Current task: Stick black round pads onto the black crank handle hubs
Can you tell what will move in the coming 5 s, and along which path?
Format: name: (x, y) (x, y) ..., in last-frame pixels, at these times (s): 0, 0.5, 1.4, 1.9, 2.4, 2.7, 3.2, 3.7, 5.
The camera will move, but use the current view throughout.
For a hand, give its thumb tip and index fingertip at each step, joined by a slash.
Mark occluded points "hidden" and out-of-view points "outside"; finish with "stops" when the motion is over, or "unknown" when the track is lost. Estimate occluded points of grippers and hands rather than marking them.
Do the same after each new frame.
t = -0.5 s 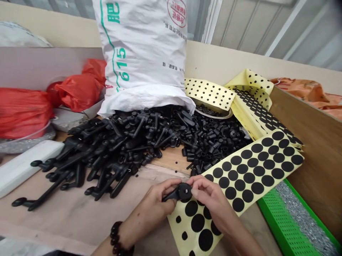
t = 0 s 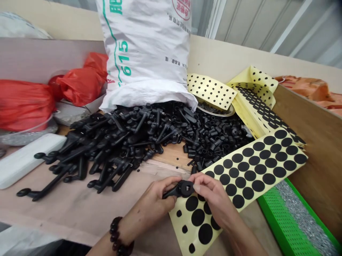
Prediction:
black crank handle: (177, 191) (177, 193) (171, 193) (147, 230) hidden hidden hidden hidden hidden
black crank handle: hidden hidden hidden hidden (121, 179) (131, 181) (147, 184) (151, 186) (169, 200)
black round pad: (186, 188) (185, 191) (180, 190) (155, 226) hidden hidden hidden hidden hidden
black round pad: hidden hidden hidden (186, 191) (186, 191) (186, 191) (186, 191) (185, 192) (185, 201)
left hand: (174, 201)/(187, 179) (173, 203)/(189, 190) (174, 195)/(177, 185) (151, 231)/(157, 211) (108, 220)/(113, 201) (119, 186)/(128, 171) (136, 197)/(143, 182) (140, 201)/(149, 189) (173, 207)/(183, 190)
right hand: (194, 186)/(198, 192) (192, 189)/(195, 195) (193, 185)/(188, 190) (162, 226)/(154, 222) (194, 192)/(191, 193) (194, 192)/(190, 190) (193, 191)/(191, 194) (192, 195)/(190, 200) (193, 200)/(197, 204)

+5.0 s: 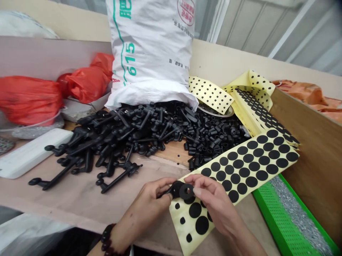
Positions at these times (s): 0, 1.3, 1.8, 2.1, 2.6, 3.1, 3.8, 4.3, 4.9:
yellow sheet of black round pads: (236, 174) (236, 174) (236, 174) (236, 174) (236, 174) (230, 177) (228, 175) (227, 174) (233, 179)
black crank handle: (171, 191) (170, 193) (159, 215) hidden hidden hidden hidden hidden hidden
black crank handle: (120, 178) (120, 178) (120, 178) (120, 178) (117, 174) (175, 198) (176, 199) (161, 203) (170, 202)
black round pad: (186, 191) (179, 191) (168, 214) hidden hidden hidden hidden hidden hidden
left hand: (175, 197)/(184, 183) (178, 193)/(180, 188) (165, 216)/(171, 204) unknown
right hand: (194, 190)/(197, 194) (191, 188)/(186, 193) (174, 213)/(162, 209) (193, 202)/(189, 207) (197, 197)/(193, 198) (197, 196)/(194, 193) (197, 201)/(195, 205) (197, 201)/(198, 209) (198, 207)/(196, 214)

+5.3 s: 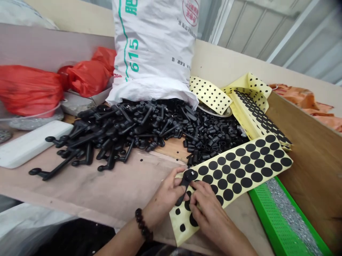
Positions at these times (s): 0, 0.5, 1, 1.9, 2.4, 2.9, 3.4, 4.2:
yellow sheet of black round pads: (231, 176) (226, 179) stops
black crank handle: (184, 185) (183, 191) (184, 193) (181, 195) (181, 196) (180, 196) (181, 197) (157, 240)
black round pad: (189, 196) (201, 195) (194, 191) (192, 201) (191, 195) (190, 195) (188, 196) (169, 231)
left hand: (187, 188)/(186, 170) (183, 200)/(186, 178) (185, 202)/(189, 182) (180, 205)/(192, 188) (179, 207)/(192, 187) (184, 201)/(191, 188) (186, 192)/(186, 194) (172, 232)/(176, 219)
right hand: (195, 202)/(192, 208) (210, 196)/(213, 201) (201, 190)/(205, 195) (201, 198)/(205, 203) (198, 192)/(202, 198) (197, 193)/(201, 197) (193, 195)/(197, 201) (176, 228)/(166, 219)

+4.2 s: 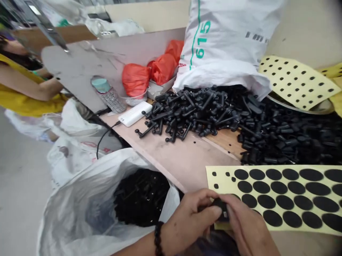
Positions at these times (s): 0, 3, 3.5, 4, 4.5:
black round pad: hidden hidden hidden (270, 210) (293, 206)
left hand: (226, 211)/(228, 203) (208, 147)/(227, 145) (238, 147)/(242, 147) (248, 137)/(253, 129) (249, 198)/(264, 195)

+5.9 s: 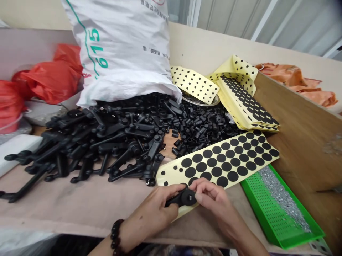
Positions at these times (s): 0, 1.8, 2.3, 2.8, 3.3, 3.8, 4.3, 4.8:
yellow sheet of black round pads: (219, 165) (219, 165) (219, 165) (215, 174) stops
black crank handle: (177, 199) (148, 227) hidden hidden hidden hidden hidden hidden
black crank handle: (153, 171) (153, 171) (153, 171) (153, 171) (154, 165) (153, 164) (155, 179) (166, 178)
black round pad: (189, 197) (155, 226) hidden hidden hidden hidden hidden hidden
black round pad: (178, 194) (178, 194) (178, 194) (178, 194) (178, 194) (174, 207) (176, 208) (185, 204)
left hand: (173, 209)/(188, 201) (149, 230)/(157, 215) (143, 238)/(154, 223) (148, 206)/(156, 193) (152, 186)/(156, 179) (152, 184)/(156, 178) (156, 189)/(152, 176) (157, 177)/(159, 170)
right hand: (196, 195)/(201, 202) (164, 226)/(150, 215) (186, 198)/(180, 198) (190, 203)/(184, 202) (191, 203)/(187, 203) (186, 210)/(183, 218) (190, 214)/(185, 221) (194, 203)/(198, 209)

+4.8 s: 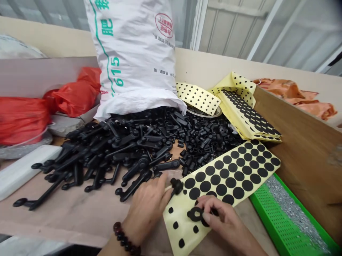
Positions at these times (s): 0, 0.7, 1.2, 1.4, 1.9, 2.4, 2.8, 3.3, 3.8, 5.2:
black crank handle: (174, 188) (177, 207) (180, 205) (179, 206) (177, 207) (177, 206) (175, 206) (162, 216) hidden hidden
black crank handle: hidden (153, 184) (153, 184) (153, 184) (153, 184) (153, 184) (153, 184) (153, 184) (153, 184) (156, 199)
black round pad: (196, 214) (203, 199) (192, 199) (189, 201) (185, 205) (183, 205) (181, 203) (170, 215) hidden hidden
black round pad: hidden (207, 220) (207, 220) (207, 220) (207, 220) (207, 220) (207, 220) (207, 220) (207, 220) (199, 216)
left hand: (166, 187)/(167, 180) (179, 195)/(184, 188) (181, 215)/(189, 195) (178, 216)/(190, 196) (175, 217)/(190, 196) (183, 207)/(187, 197) (181, 204)/(184, 196) (163, 222)/(166, 209) (140, 215)/(150, 199) (163, 197)/(163, 183)
right hand: (203, 214)/(207, 220) (206, 200)/(210, 206) (199, 203)/(203, 207) (197, 203)/(202, 207) (195, 205)/(200, 209) (193, 204)/(197, 209) (189, 203)/(194, 206) (176, 226)/(179, 224) (208, 205)/(205, 208) (207, 214)/(211, 221)

